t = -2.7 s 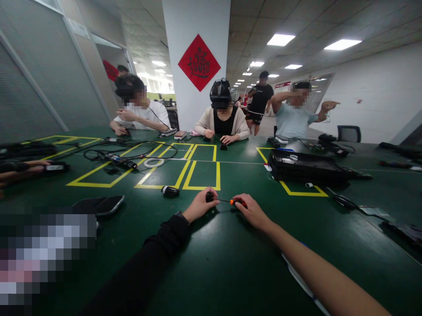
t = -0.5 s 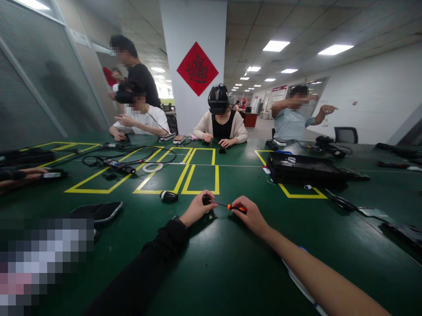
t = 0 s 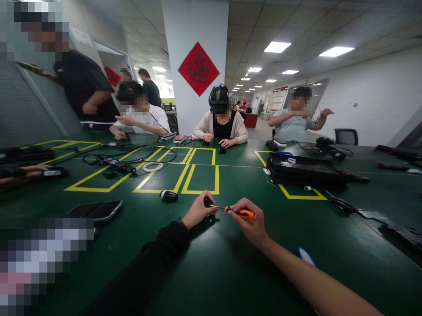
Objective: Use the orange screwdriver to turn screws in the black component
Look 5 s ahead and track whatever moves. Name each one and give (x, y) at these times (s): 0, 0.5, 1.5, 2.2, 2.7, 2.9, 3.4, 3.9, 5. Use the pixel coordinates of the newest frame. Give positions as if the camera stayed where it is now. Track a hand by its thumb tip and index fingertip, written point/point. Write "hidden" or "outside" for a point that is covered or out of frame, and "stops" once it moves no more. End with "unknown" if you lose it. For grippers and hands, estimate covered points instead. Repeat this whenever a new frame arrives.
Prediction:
orange and black screwdriver: (231, 210) (229, 225) (230, 227) (230, 224) (230, 229) (231, 227) (230, 221) (232, 205) (230, 208)
right hand: (232, 212)/(235, 210) (226, 229)/(225, 225) (225, 231)/(221, 225) (223, 234)/(219, 225) (225, 235)/(222, 233) (225, 233)/(220, 228) (229, 228)/(227, 227) (236, 206)/(237, 204) (235, 208)/(231, 209)

